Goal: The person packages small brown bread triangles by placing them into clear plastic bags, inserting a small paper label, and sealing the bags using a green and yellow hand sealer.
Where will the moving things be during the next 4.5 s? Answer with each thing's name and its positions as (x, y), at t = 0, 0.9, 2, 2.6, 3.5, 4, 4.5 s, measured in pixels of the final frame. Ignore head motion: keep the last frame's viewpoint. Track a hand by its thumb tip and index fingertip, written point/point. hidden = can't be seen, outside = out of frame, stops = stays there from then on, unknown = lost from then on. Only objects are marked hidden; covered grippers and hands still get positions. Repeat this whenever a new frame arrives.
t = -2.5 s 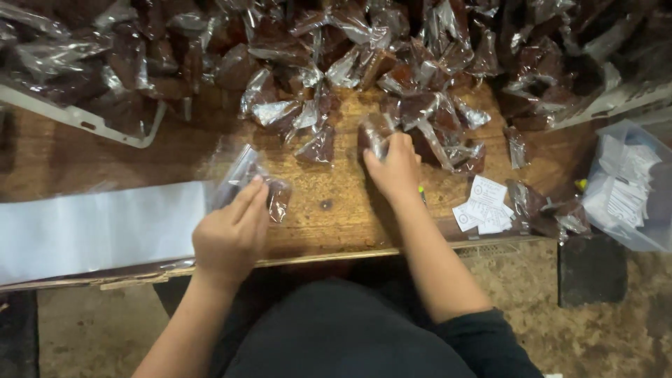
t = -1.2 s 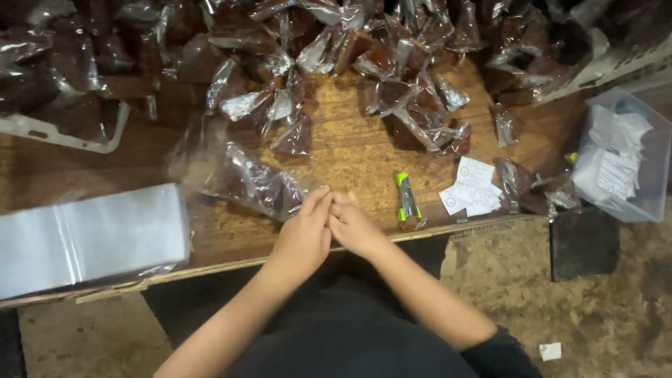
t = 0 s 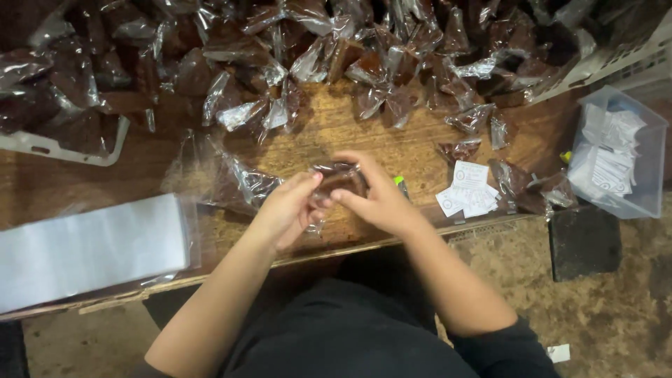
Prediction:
clear plastic bag: (239, 181) (234, 182) (262, 184) (270, 180) (262, 178) (246, 182) (224, 194)
small white paper label: hidden hidden hidden hidden (350, 187) (290, 185) (241, 201)
wrapped brown bread triangle: (338, 181) (360, 186) hidden hidden hidden hidden hidden
left hand: (319, 177)/(323, 180) (313, 167)/(316, 168) (354, 215)/(367, 194) (190, 158)/(196, 163) (275, 174)/(270, 160) (269, 171)/(268, 167) (226, 154)/(206, 141)
right hand: (335, 195)/(335, 153) (364, 204)/(376, 150) (329, 206)/(318, 191) (356, 214)/(346, 208) (368, 187)/(366, 182) (311, 184)/(308, 180) (343, 152)/(342, 144)

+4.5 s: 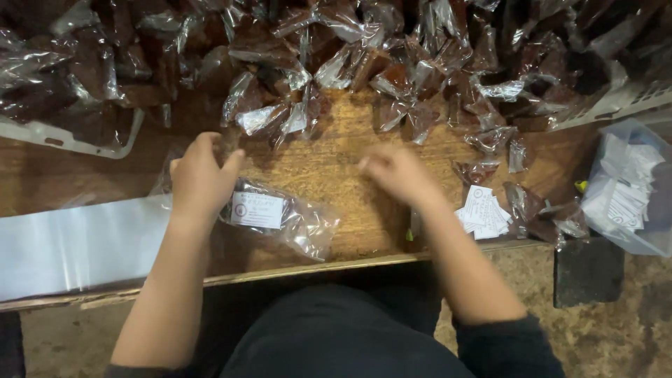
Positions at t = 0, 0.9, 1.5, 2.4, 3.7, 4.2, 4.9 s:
clear plastic bag: (252, 208) (252, 208) (252, 208) (244, 204) (295, 284) (319, 262) (336, 267)
small white paper label: (257, 210) (257, 210) (257, 210) (261, 208) hidden (308, 273) hidden
wrapped brown bread triangle: (390, 113) (357, 172) (353, 175) hidden hidden hidden hidden
wrapped brown bread triangle: (259, 120) (318, 142) (345, 165) hidden hidden hidden hidden
left hand: (240, 156)/(220, 141) (318, 160)/(315, 128) (360, 173)/(345, 192) (313, 235)/(323, 204) (359, 265)/(362, 261) (318, 258)/(329, 233) (365, 257)/(365, 254)
right hand: (360, 164)/(359, 155) (364, 189)/(361, 161) (345, 206)/(365, 149) (323, 212)/(320, 209) (328, 289)/(343, 269) (395, 277)/(394, 247) (400, 260)/(391, 239)

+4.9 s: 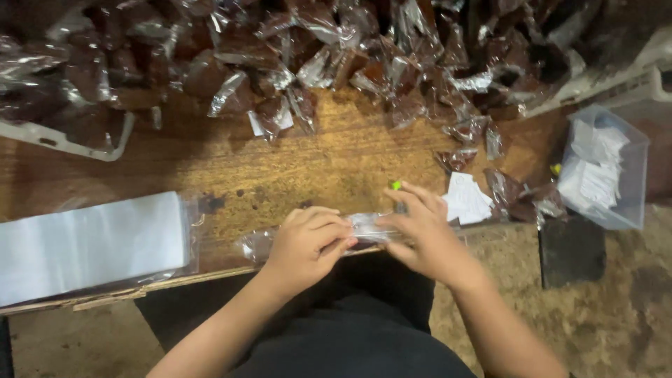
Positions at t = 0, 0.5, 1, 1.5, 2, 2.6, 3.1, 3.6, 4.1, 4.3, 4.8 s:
clear plastic bag: (320, 236) (357, 245) (344, 246) (326, 239) (307, 231) (309, 233) (299, 232) (134, 236) hidden hidden hidden
green and yellow hand sealer: (398, 197) (398, 197) (398, 197) (398, 197) (399, 197) (322, 217) (283, 233) (387, 222) (378, 202) (402, 220) (402, 220)
left hand: (352, 240)/(351, 237) (342, 246)/(339, 228) (348, 254)/(344, 256) (316, 226)/(325, 217) (311, 246)/(299, 204) (318, 230)/(316, 191) (334, 243)/(298, 193) (131, 238)/(138, 222) (16, 175)/(48, 177) (199, 229)/(172, 224) (172, 239)/(169, 236)
right hand: (386, 245)/(376, 224) (393, 236)/(414, 233) (349, 192)/(369, 164) (379, 162)/(376, 177) (394, 204)/(394, 193) (330, 208)/(326, 221) (331, 184)/(334, 218) (445, 181)/(412, 207) (368, 214)/(380, 204) (474, 135)/(497, 128) (341, 151)/(339, 123)

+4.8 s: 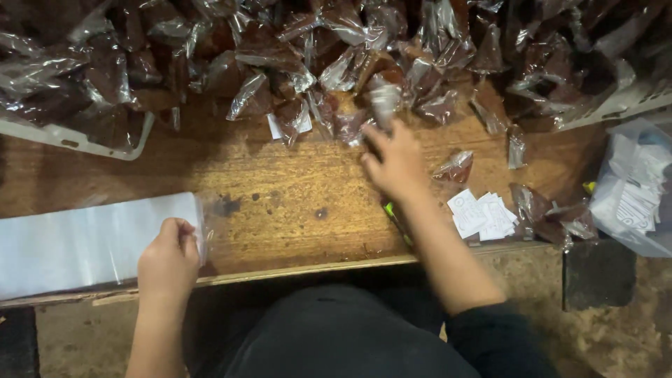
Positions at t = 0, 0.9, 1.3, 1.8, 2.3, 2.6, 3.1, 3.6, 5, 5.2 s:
clear plastic bag: (105, 239) (166, 238) (181, 234) (187, 235) (236, 196) (235, 189) (233, 192) (229, 190) (251, 207) (248, 207)
wrapped brown bread triangle: hidden (351, 160) (340, 156) (343, 205) (325, 237) (320, 228) hidden hidden hidden hidden
wrapped brown bread triangle: hidden (314, 156) (314, 156) (314, 156) (314, 156) (314, 156) (303, 158) (329, 123) (308, 191) (295, 195)
left hand: (189, 238)/(187, 235) (289, 254)/(273, 248) (265, 235)/(268, 232) (269, 247)/(277, 217) (301, 254)/(313, 211) (300, 241)/(310, 206) (296, 241)/(306, 218) (294, 241)/(306, 216) (276, 213)/(241, 178) (316, 206)/(276, 167)
right hand: (363, 159)/(362, 130) (381, 260)/(385, 237) (332, 176)/(348, 173) (345, 222)/(347, 192) (327, 220)/(325, 233) (303, 232)/(304, 210) (304, 165)/(298, 138) (316, 135)/(336, 133) (330, 200)/(330, 189) (327, 231)/(307, 207)

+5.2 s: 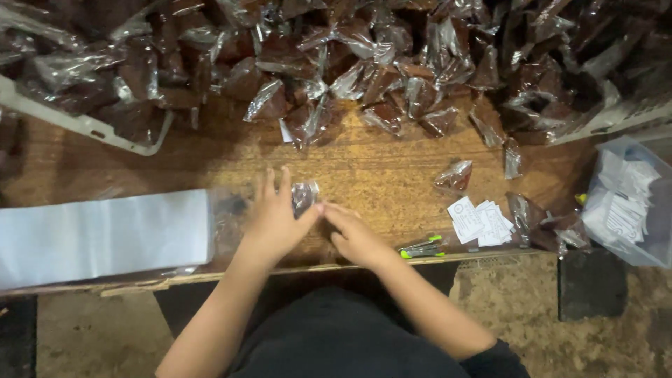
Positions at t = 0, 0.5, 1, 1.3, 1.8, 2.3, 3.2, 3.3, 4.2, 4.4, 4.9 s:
clear plastic bag: (257, 208) (244, 183) (245, 188) (258, 191) (262, 197) (249, 197) (245, 199) (245, 202) (269, 195) (249, 188) (246, 188)
wrapped brown bread triangle: (454, 175) (449, 171) (406, 139) (348, 217) hidden hidden hidden hidden hidden hidden hidden
wrapped brown bread triangle: (310, 122) (310, 122) (310, 122) (310, 122) (310, 122) (311, 121) (332, 185) (356, 198) hidden hidden hidden
left hand: (323, 207)/(286, 170) (312, 206)/(317, 189) (305, 234)/(309, 221) (304, 223)/(313, 196) (322, 233)/(329, 202) (316, 230)/(321, 199) (311, 230)/(317, 195) (313, 232)/(317, 196) (343, 250)/(353, 212) (324, 245)/(336, 208) (323, 243)/(332, 214)
right hand: (332, 233)/(313, 210) (456, 182)/(452, 165) (406, 165)/(404, 130) (349, 215)/(348, 215) (319, 227)/(317, 224) (320, 132)/(334, 112) (350, 197)/(338, 160) (374, 212)/(358, 180) (321, 237)/(311, 223) (347, 225)/(331, 220) (320, 128)/(321, 128)

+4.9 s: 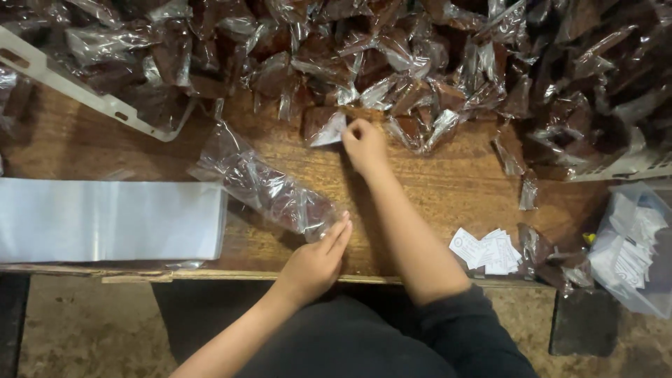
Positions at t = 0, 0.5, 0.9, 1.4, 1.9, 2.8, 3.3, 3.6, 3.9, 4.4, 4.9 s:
clear plastic bag: (268, 187) (281, 195) (292, 200) (296, 204) stops
small white paper label: (330, 129) (385, 259) (353, 252) (349, 252) (342, 245) (320, 234) (319, 217) (321, 215) (324, 224) (338, 242) (341, 228)
wrapped brown bread triangle: (318, 124) (318, 124) (318, 124) (318, 124) (318, 124) (318, 124) (297, 111) (293, 115) (331, 151) (383, 284) (372, 243)
left hand: (339, 253)/(353, 225) (361, 258)/(369, 225) (365, 268)/(376, 240) (366, 279)/(379, 244) (369, 280)/(381, 249) (350, 269)/(369, 245) (355, 271)/(373, 258) (356, 271)/(375, 258) (356, 267)/(372, 257) (349, 274)/(369, 245) (358, 259)/(364, 244)
right hand: (345, 132)/(345, 132) (386, 253)/(382, 250) (375, 245)/(371, 236) (368, 253)/(364, 236) (357, 243)/(358, 239) (388, 199)/(366, 192) (308, 120)/(304, 108) (303, 134)/(287, 95) (351, 172)/(329, 152) (388, 276)/(368, 275) (365, 245)/(367, 246)

